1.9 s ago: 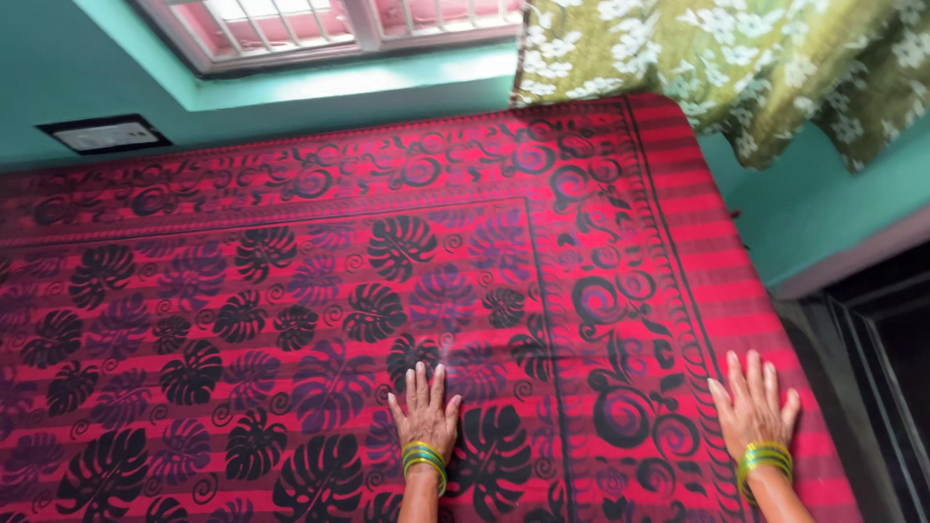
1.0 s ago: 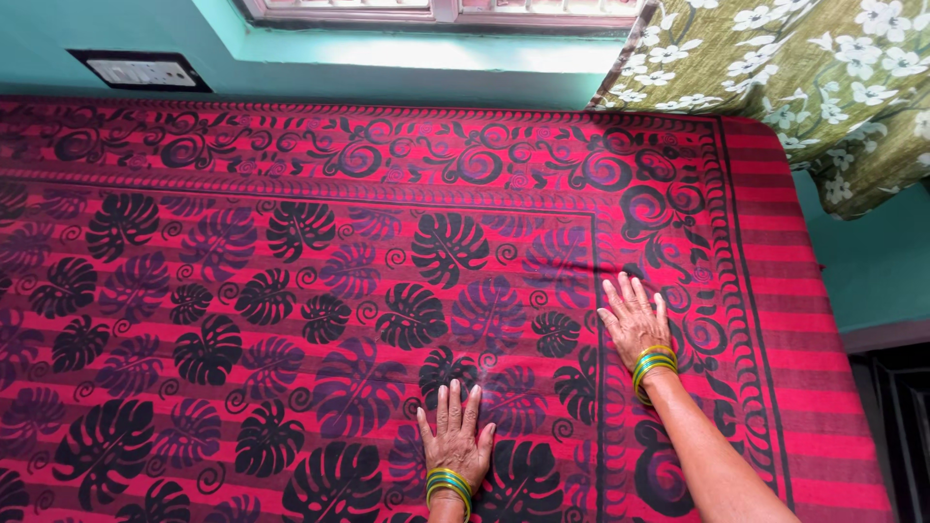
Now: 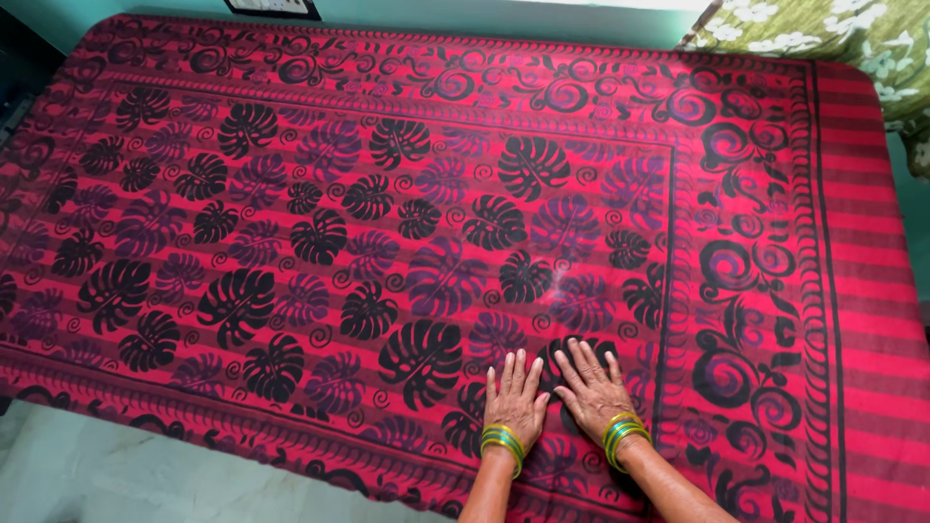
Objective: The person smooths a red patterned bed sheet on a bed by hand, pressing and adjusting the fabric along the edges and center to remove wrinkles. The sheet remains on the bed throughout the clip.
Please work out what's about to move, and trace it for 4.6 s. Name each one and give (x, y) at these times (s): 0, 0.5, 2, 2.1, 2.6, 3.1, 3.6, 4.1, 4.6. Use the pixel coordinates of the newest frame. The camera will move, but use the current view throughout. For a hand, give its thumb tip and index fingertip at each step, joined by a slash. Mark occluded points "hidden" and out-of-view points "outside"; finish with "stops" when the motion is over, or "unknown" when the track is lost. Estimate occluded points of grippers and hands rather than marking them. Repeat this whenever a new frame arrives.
red patterned bed sheet: (421, 261) (451, 270) (514, 287) (514, 290) (518, 298) (511, 295) (496, 287) (510, 292) (485, 276)
left hand: (546, 395)/(536, 359) (501, 442)/(496, 405) (474, 404)/(456, 374) (474, 405)/(455, 375) (657, 469)/(646, 428) (718, 429)/(716, 388) (505, 372)/(489, 341) (447, 389)/(413, 374) (593, 434)/(584, 393)
right hand: (560, 390)/(558, 352) (526, 466)/(526, 424) (815, 490)/(865, 470) (822, 490)/(874, 470) (821, 489)/(867, 470) (825, 487)/(872, 466) (821, 481)/(866, 463) (819, 484)/(866, 466) (813, 475)/(859, 457)

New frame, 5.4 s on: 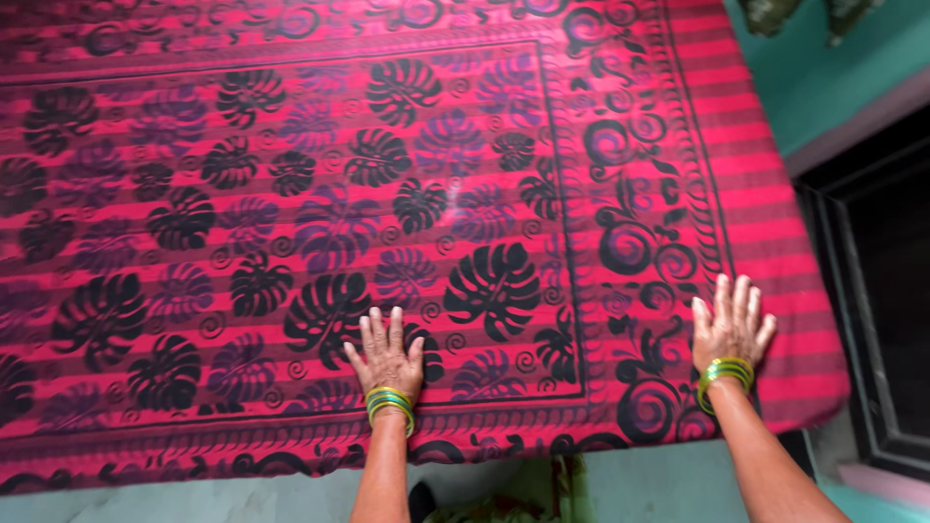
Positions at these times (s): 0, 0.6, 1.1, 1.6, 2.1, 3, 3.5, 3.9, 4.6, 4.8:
red patterned bed sheet: (371, 225) (357, 240) (323, 234) (325, 240) (327, 257) (333, 282) (332, 286) (323, 310) (315, 335) (310, 321)
left hand: (420, 339)/(394, 308) (423, 370)/(405, 337) (318, 478)/(310, 458) (316, 467)/(337, 434) (334, 457)/(366, 420) (345, 447)/(356, 424) (359, 437)/(371, 433) (335, 457)/(356, 443) (258, 458)/(274, 422) (269, 446)/(285, 413)
right hand: (696, 303)/(726, 277) (609, 420)/(641, 394) (493, 436)/(488, 416) (479, 437)/(459, 419) (433, 430)/(413, 420) (433, 433)/(417, 422) (416, 454)/(402, 441) (384, 447)/(368, 438) (378, 423)/(354, 415) (375, 437)/(358, 427)

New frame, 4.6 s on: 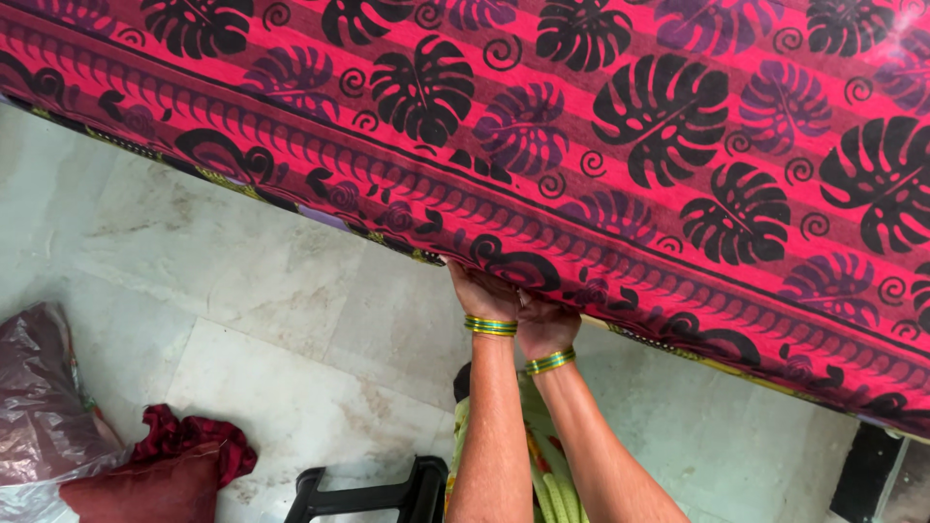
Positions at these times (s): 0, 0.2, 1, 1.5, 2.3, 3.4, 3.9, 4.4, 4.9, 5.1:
red patterned bed sheet: (574, 145) (569, 124) (536, 84) (506, 50) (482, 56) (434, 41) (425, 31) (417, 10) outside outside
left hand: (444, 254)/(465, 222) (448, 247)/(473, 219) (395, 237)/(423, 214) (387, 220)/(419, 194) (399, 205)/(431, 184) (320, 191)/(354, 177) (295, 173)/(333, 144) (287, 163)/(318, 134) (290, 161)/(316, 141) (307, 170)/(325, 153)
right hand: (575, 286)/(553, 264) (561, 300)/(542, 278) (538, 265)/(517, 244) (534, 251)/(508, 224) (538, 242)/(515, 211) (428, 215)/(428, 194) (427, 209)/(421, 187) (411, 194)/(400, 176) (423, 197)/(405, 177) (425, 204)/(406, 184)

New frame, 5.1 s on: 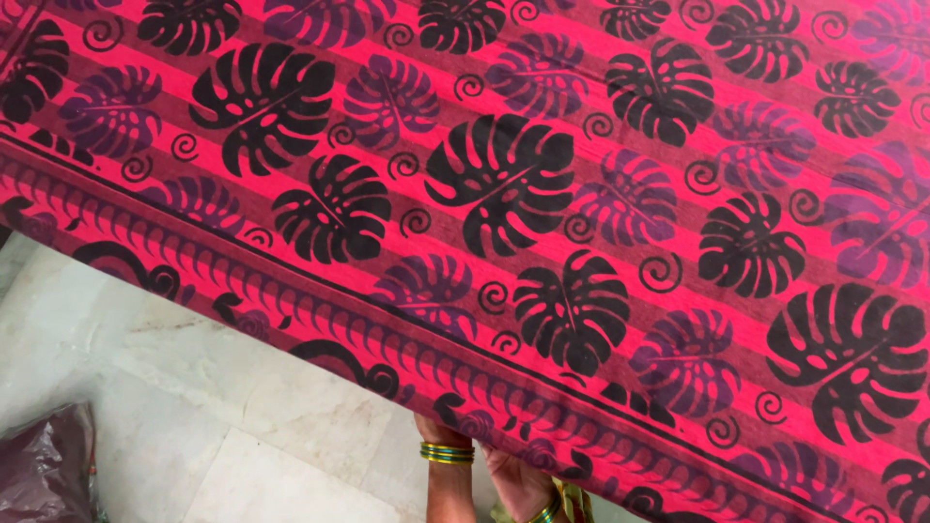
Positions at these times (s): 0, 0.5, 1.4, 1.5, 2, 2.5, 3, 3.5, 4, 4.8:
red patterned bed sheet: (559, 218) (503, 203) (413, 200) (417, 203) (407, 198) (378, 172) (370, 140) (390, 109) (348, 116) (251, 121)
left hand: (420, 378)/(433, 355) (448, 376)/(459, 367) (262, 331)/(308, 308) (268, 328)/(310, 309) (272, 321)/(310, 301) (275, 306)/(290, 296) (213, 289)/(255, 267) (227, 299)/(252, 274) (214, 288)/(236, 274) (142, 248)/(183, 235)
right hand: (541, 415)/(517, 390) (551, 424)/(531, 399) (437, 390)/(422, 366) (433, 382)/(414, 358) (423, 353)/(399, 320) (427, 347)/(407, 311) (439, 346)/(407, 310) (366, 319)/(336, 292) (344, 303)/(318, 278) (246, 282)/(234, 258)

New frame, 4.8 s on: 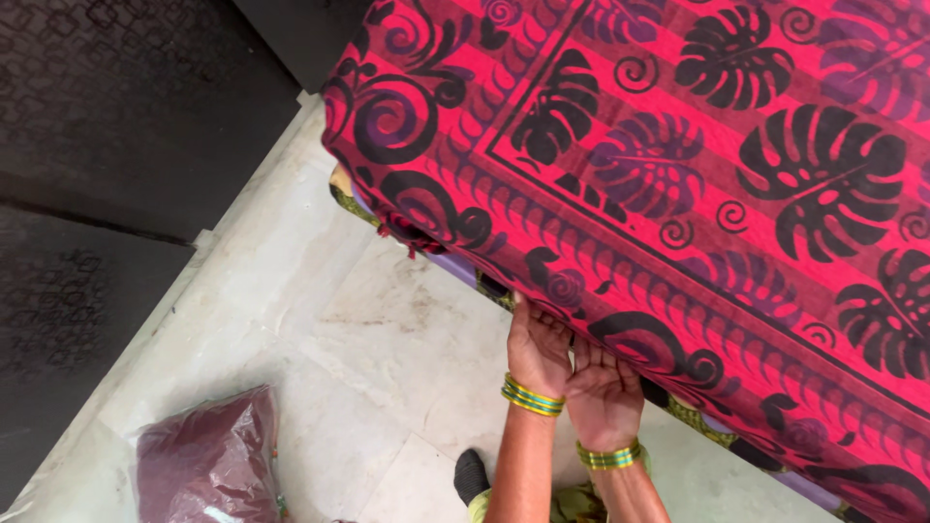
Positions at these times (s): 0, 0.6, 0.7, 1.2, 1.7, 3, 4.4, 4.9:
red patterned bed sheet: (683, 189) (678, 181) (678, 181) (662, 163) (734, 145) (893, 100) outside outside
left hand: (517, 301)/(548, 290) (401, 234)/(410, 214) (399, 235)/(410, 213) (381, 211)/(414, 181) (398, 215)/(369, 225) (573, 164)/(551, 112) (706, 165)/(699, 113) (708, 168)/(703, 114)
right hand: (628, 357)/(615, 328) (618, 341)/(601, 326) (579, 338)/(561, 314) (478, 264)/(478, 227) (557, 321)/(543, 256) (626, 162)/(646, 101) (713, 139)/(736, 77) (799, 129)/(838, 77)

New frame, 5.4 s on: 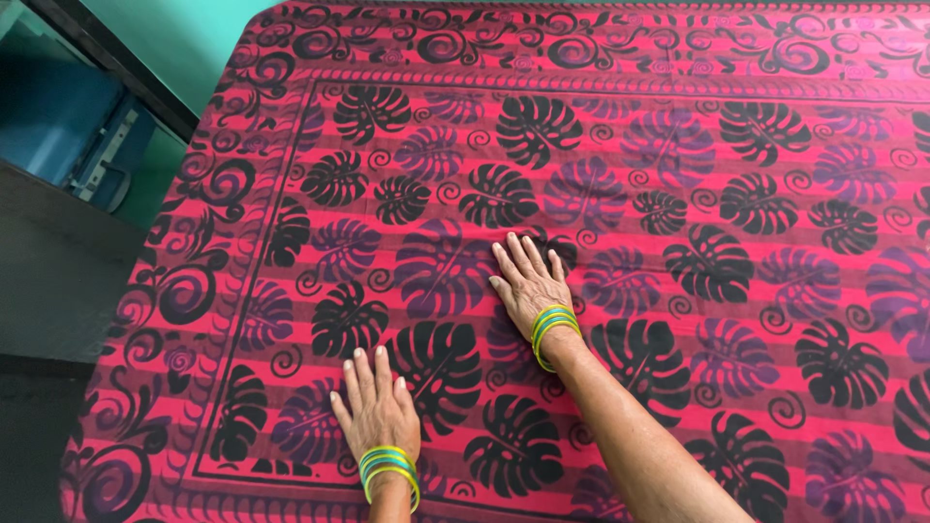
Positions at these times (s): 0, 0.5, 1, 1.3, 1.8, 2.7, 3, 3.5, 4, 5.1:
red patterned bed sheet: (567, 269) (547, 250) (504, 226) (509, 215) (479, 192) (458, 175) (411, 178) (365, 180) (359, 176) (318, 186)
left hand: (399, 382)/(375, 348) (401, 378)/(379, 343) (424, 287)/(396, 252) (424, 256)/(395, 220) (416, 214)/(389, 180) (406, 196)/(385, 163) (347, 187)/(330, 154) (221, 222)/(199, 191) (197, 239)/(172, 208) (174, 249)/(148, 226)
right hand: (493, 281)/(497, 245) (494, 274)/(498, 237) (494, 271)/(496, 232) (495, 273)/(497, 234) (495, 271)/(495, 232) (419, 233)/(416, 199) (414, 230)/(411, 196) (415, 231)/(414, 197) (413, 225)/(413, 190) (399, 255)/(398, 224)

